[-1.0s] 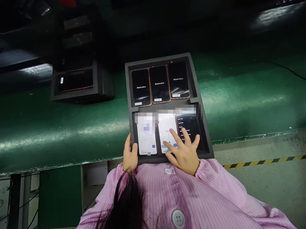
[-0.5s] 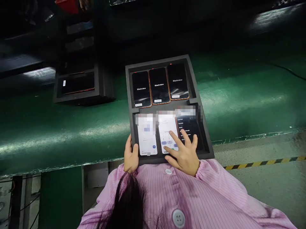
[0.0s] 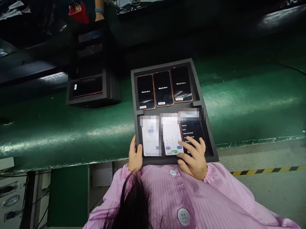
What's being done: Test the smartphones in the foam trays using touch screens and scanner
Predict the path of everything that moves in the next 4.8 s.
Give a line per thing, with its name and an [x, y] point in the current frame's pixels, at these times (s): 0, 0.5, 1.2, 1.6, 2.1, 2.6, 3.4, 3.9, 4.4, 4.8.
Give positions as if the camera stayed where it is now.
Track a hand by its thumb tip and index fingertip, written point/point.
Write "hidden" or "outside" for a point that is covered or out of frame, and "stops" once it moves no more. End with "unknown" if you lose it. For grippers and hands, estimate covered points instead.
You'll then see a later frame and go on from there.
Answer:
left hand: [139, 143]/[135, 135] [140, 142]/[136, 130] [135, 107]/[135, 100] [136, 105]/[132, 104] [134, 105]/[133, 106] stops
right hand: [179, 159]/[177, 157] [158, 160]/[156, 151] [158, 159]/[159, 152] [169, 157]/[171, 156] [185, 153]/[187, 153] [147, 162]/[146, 151] [155, 156]/[156, 150] [152, 155]/[153, 150] [152, 156]/[154, 151] [158, 160]/[158, 156]

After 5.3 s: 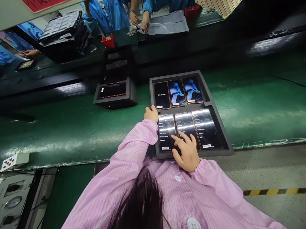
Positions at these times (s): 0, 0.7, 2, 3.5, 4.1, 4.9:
dark gray foam tray with six lit smartphones: [185, 109] [186, 109] [182, 110] [179, 109] [181, 111] [181, 111]
right hand: [175, 148]/[174, 148] [176, 148]/[176, 150] [198, 126]/[195, 120] [217, 134]/[222, 129] [192, 97]/[188, 94] [183, 92]/[180, 86]

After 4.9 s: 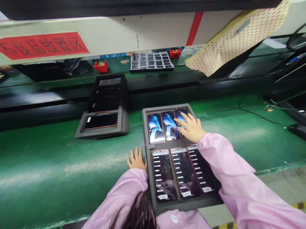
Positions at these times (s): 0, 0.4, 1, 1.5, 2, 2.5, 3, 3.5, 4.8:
right hand: [177, 126]/[174, 119] [212, 142]/[207, 132] unknown

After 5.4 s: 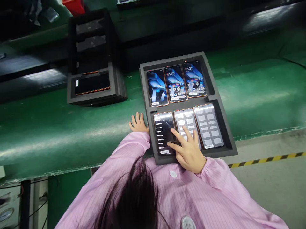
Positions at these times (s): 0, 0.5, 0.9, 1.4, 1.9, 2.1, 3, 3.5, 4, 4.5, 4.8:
right hand: [178, 150]/[167, 144] [175, 152]/[165, 148] [194, 140]/[187, 136] [181, 121]/[175, 114] [183, 120]/[177, 113] [181, 121]/[174, 114] [198, 118]/[190, 112] [197, 124]/[191, 118] [182, 129]/[176, 121] [184, 132]/[177, 124] [191, 134]/[183, 127]

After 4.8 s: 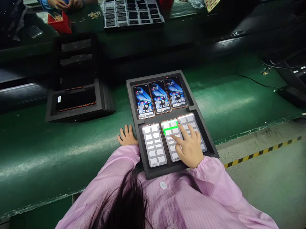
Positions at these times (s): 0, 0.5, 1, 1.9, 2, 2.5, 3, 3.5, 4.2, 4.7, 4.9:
left hand: [135, 133]/[131, 125] [136, 132]/[130, 125] [135, 132]/[130, 125] [131, 130]/[129, 125] [131, 130]/[130, 125] [132, 130]/[130, 125] [131, 130]/[129, 125] [130, 130]/[129, 125] [132, 130]/[130, 125] stops
right hand: [178, 143]/[171, 136] [188, 141]/[181, 135] [182, 148]/[174, 141] [190, 150]/[182, 142] [192, 151]/[182, 144] [184, 160]/[175, 152] [186, 167]/[177, 160] [196, 163]/[187, 156] [194, 156]/[185, 151] [189, 141]/[181, 134] [186, 134]/[178, 127]

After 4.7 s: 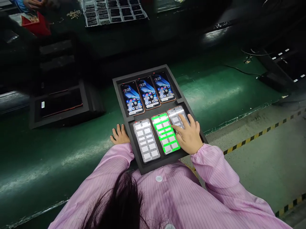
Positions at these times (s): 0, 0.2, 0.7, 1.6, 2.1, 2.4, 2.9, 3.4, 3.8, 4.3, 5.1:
right hand: [179, 133]/[171, 127] [176, 126]/[168, 121] [163, 124]/[156, 119] [168, 144]/[159, 139] [173, 156]/[163, 150] [176, 158]/[166, 152] [181, 153]/[171, 147] [172, 134]/[164, 129] [166, 122]/[158, 117] [169, 132]/[160, 128] [189, 126]/[181, 122]

